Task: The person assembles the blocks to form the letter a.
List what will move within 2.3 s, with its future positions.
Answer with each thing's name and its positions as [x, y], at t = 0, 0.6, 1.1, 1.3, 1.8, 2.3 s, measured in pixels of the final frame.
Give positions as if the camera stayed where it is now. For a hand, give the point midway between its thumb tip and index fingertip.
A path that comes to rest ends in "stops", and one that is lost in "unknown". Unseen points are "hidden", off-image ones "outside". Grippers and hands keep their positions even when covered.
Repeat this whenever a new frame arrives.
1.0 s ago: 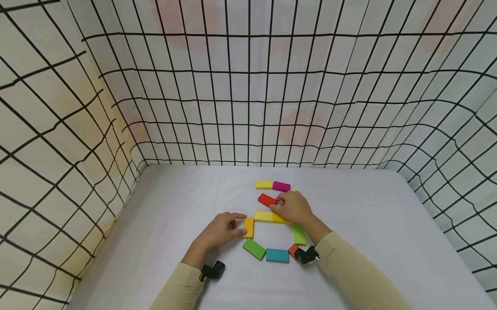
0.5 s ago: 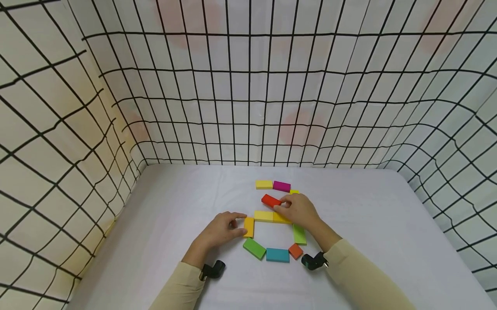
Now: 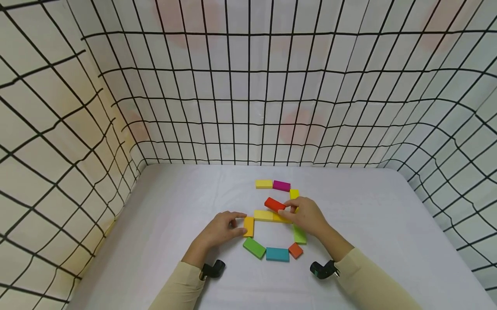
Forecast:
red rectangular block: [275, 205] [285, 225] [306, 251] [314, 260] [314, 265] hidden
right hand: [284, 210] [296, 230] [318, 251] [325, 259] [323, 268] unknown

